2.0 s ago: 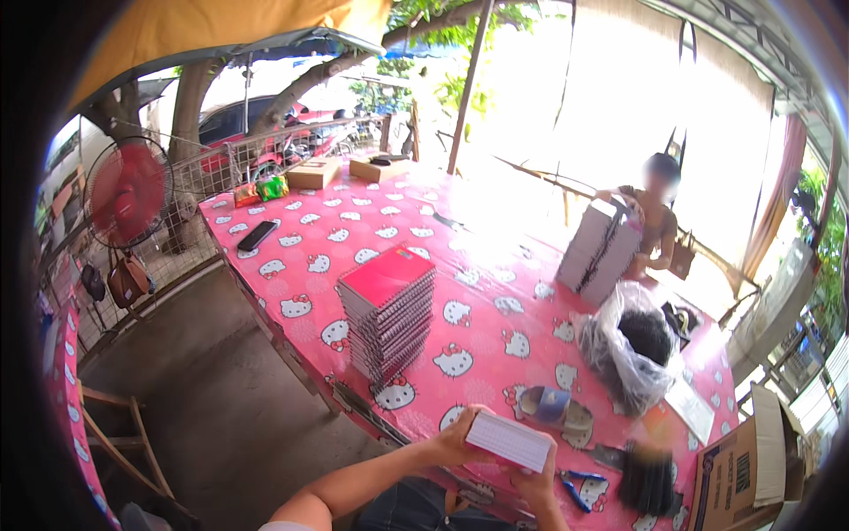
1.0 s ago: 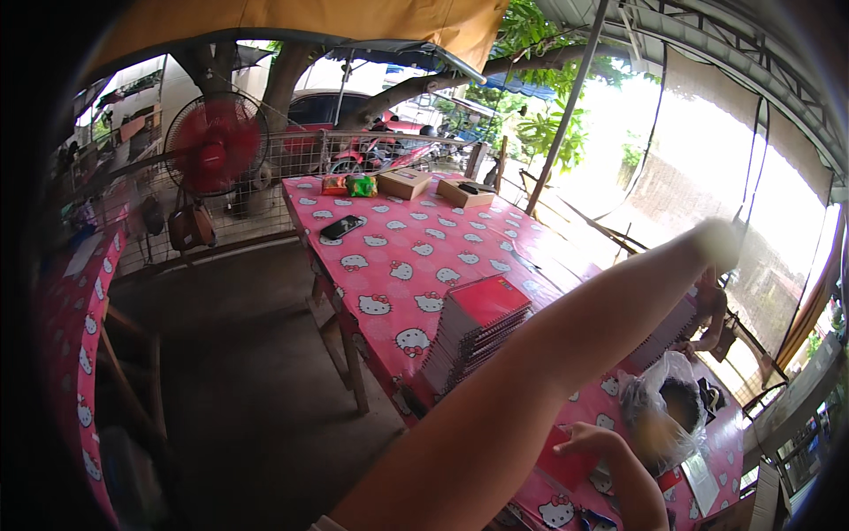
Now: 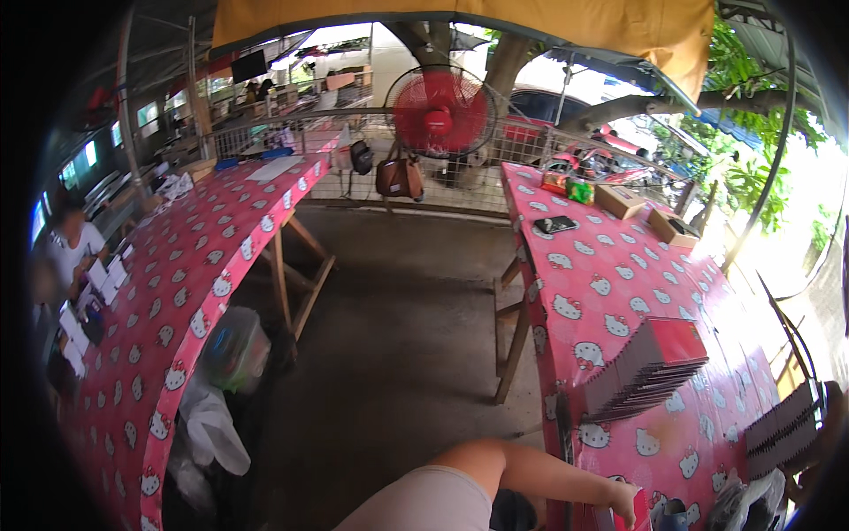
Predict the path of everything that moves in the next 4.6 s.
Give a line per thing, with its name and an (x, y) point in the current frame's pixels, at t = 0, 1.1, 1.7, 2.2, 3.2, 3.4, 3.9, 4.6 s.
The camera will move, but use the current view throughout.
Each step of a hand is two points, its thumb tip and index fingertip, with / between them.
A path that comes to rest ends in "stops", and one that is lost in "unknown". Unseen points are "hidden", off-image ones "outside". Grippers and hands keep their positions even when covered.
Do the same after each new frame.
red pocket notebook: (637, 510) (634, 520) (638, 524) (638, 526) outside outside (616, 499) (631, 501)
left hand: (626, 519)/(631, 500) outside/(643, 529) outside/(657, 526) outside/(648, 530) outside outside (642, 530)/(651, 526) outside/(650, 520)

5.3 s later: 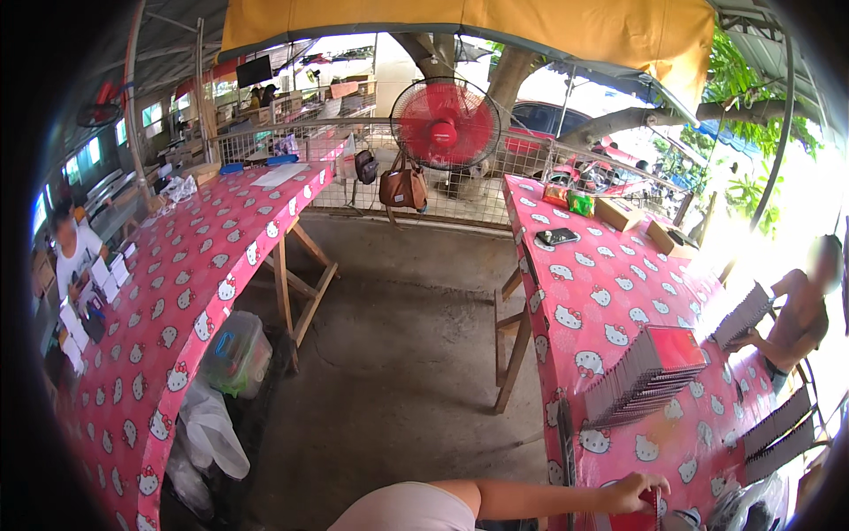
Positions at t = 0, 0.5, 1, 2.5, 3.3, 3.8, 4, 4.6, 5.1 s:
red pocket notebook: (645, 510) (630, 513) outside (700, 373) (678, 348) stops
red pocket notebook: hidden hidden hidden (650, 517) (630, 530) (640, 529) (640, 526) outside outside
black spiral coil: hidden hidden hidden (713, 343) (684, 366) stops
left hand: (644, 512)/(663, 493) (653, 494)/(655, 494) (666, 522)/(675, 517) (671, 351)/(677, 326) (593, 332)/(611, 303) (625, 516)/(654, 486) (624, 522)/(648, 508) outside/(640, 527) outside/(640, 528)
right hand: (661, 528)/(684, 519) (664, 521)/(686, 513) outside/(681, 529) (743, 378)/(747, 375) outside outside outside unknown

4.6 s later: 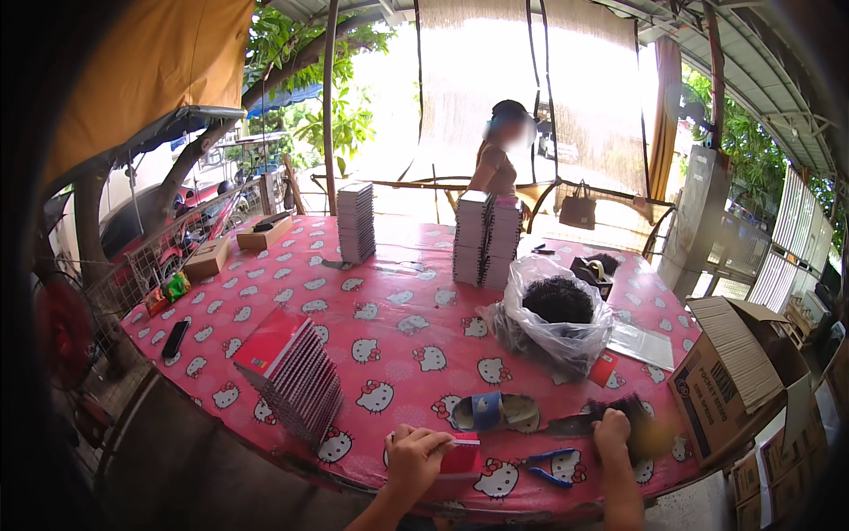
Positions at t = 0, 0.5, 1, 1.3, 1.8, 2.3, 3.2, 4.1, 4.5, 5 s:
blue slide sandal: (496, 412) (496, 412) (496, 412) (496, 412) (496, 412) (496, 412) (496, 412) (496, 412) (507, 396) (523, 404)
black spiral coil: hidden (551, 427) (489, 443) hidden hidden hidden (494, 443) (492, 446) (522, 449) (512, 451)
left hand: (454, 445)/(449, 439) (454, 449)/(449, 441) (458, 450)/(448, 445) (481, 441)/(475, 435) (481, 447)/(473, 443) (477, 446)/(467, 441) (464, 450)/(462, 441) (467, 456)/(464, 444) (476, 452)/(469, 440) (469, 450)/(461, 441)
right hand: (592, 421)/(608, 416) (559, 425)/(555, 410) (480, 436)/(484, 433) (474, 426)/(479, 423) (479, 428)/(484, 425) (499, 430)/(503, 425) (490, 447)/(489, 429) (483, 448)/(489, 445) (520, 414)/(527, 391) (521, 426)/(512, 401)

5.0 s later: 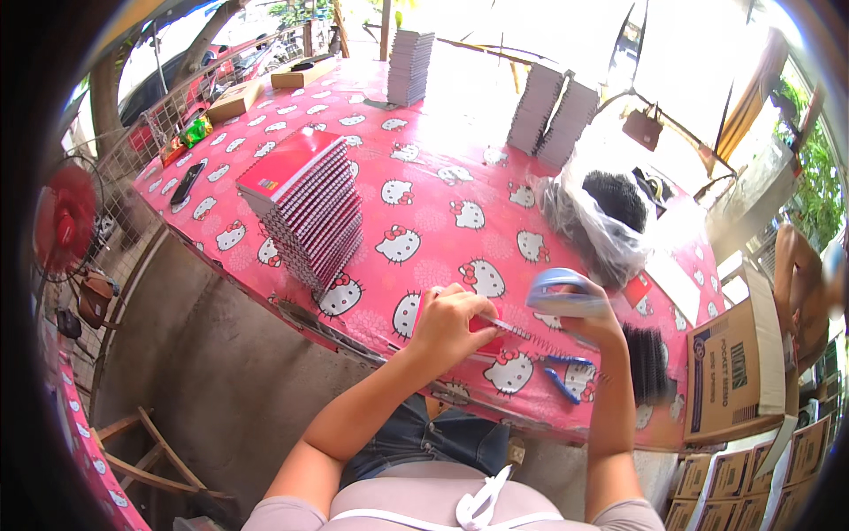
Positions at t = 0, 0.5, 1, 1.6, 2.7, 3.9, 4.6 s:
blue slide sandal: (565, 293) (548, 299) (512, 278) (533, 284) stops
blue-handled pliers: (561, 372) (561, 372) (561, 372) (561, 372) (541, 377) (554, 384) (554, 384)
red pocket notebook: (467, 323) (478, 321) (477, 319) (473, 322) (467, 317) (293, 157) (293, 157)
red pocket notebook: hidden hidden hidden hidden hidden (483, 327) (459, 320)
black spiral coil: (544, 344) (533, 332) (504, 311) (503, 308) (491, 319) (314, 165) (314, 165)
left hand: (496, 330)/(491, 316) (486, 314)/(478, 290) (470, 302)/(466, 279) (470, 306)/(467, 294) (465, 353)/(468, 346) (205, 287)/(204, 244) (480, 323)/(483, 302)
right hand: (555, 318)/(552, 286) (542, 324)/(537, 290) (530, 295)/(525, 265) (551, 308)/(563, 279) (526, 391)/(537, 367) (526, 298)/(538, 285) (478, 333)/(489, 317)

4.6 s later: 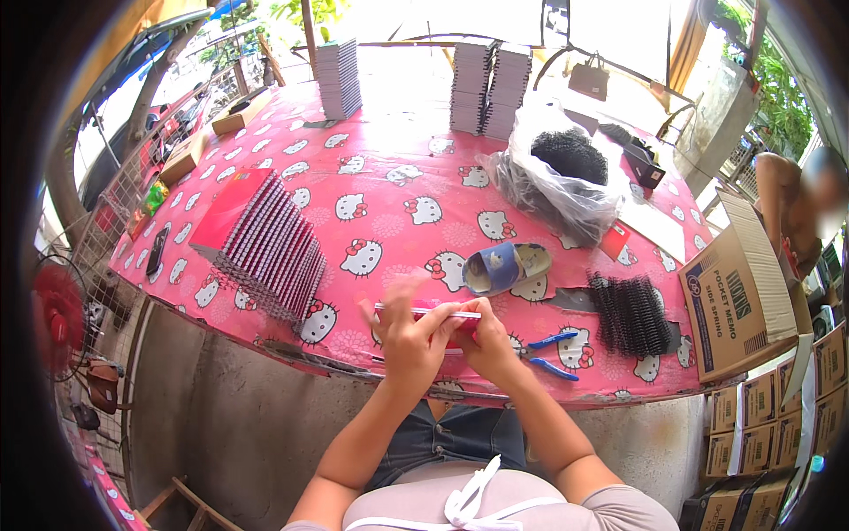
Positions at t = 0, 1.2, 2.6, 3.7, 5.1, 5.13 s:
blue-handled pliers: (547, 353) (547, 353) (547, 353) (547, 353) (465, 387) (469, 383)
black spiral coil: hidden (506, 311) (527, 323) (471, 306) (461, 324) (456, 320)
left hand: (452, 318)/(448, 297) (466, 318)/(455, 310) (467, 324)/(463, 307) (407, 314)/(402, 293) (436, 353)/(434, 346) (421, 346)/(416, 340)
right hand: (457, 327)/(463, 309) (493, 317)/(490, 306) (527, 265)/(533, 254) (486, 279)/(478, 257) (491, 387)/(481, 369) (497, 381)/(491, 360)

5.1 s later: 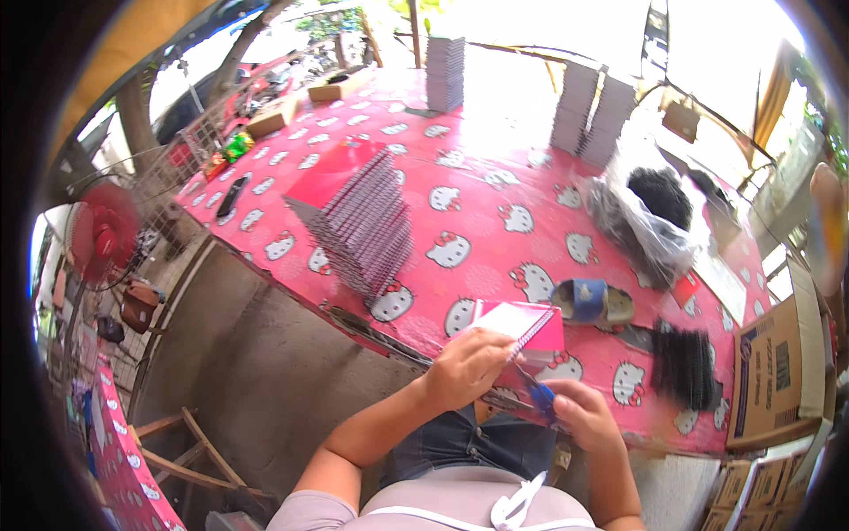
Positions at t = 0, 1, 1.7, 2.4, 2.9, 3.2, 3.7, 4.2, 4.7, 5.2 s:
blue slide sandal: (592, 301) (592, 301) (592, 301) (592, 301) (592, 301) (592, 301) (591, 300) (607, 321) (567, 296) (569, 264)
blue-handled pliers: (537, 392) (602, 383) stops
red pocket notebook: (509, 327) (337, 167) (337, 167) (337, 167) (337, 167) (337, 167) (337, 167) (337, 167) (337, 167) hidden
red pocket notebook: hidden (528, 325) (522, 329) (524, 334) (518, 328) (518, 328) (514, 329) (518, 324) (516, 336) (489, 316)
black spiral coil: (533, 331) (358, 174) (358, 174) (358, 174) (358, 174) (358, 174) (358, 174) (358, 174) (358, 174) hidden
black spiral coil: hidden hidden (664, 334) (575, 340) (564, 331) (563, 332) (581, 343) (571, 349) (538, 330) (497, 311)
left hand: (501, 346)/(499, 339) (470, 308)/(429, 255) (540, 326)/(539, 317) (543, 334)/(535, 325) (535, 336)/(533, 320) (534, 336)/(534, 322) (538, 338)/(538, 329) (541, 342)/(544, 311) (505, 320)/(504, 299) (474, 284)/(478, 280)
right hand: (557, 397)/(554, 376) (556, 336)/(569, 321) (661, 334)/(671, 332) (567, 342)/(564, 329) (554, 334)/(561, 325) (551, 330)/(560, 328) (601, 301)/(602, 295) (599, 317)/(603, 301) (581, 326)/(576, 292) (583, 291)/(595, 268)

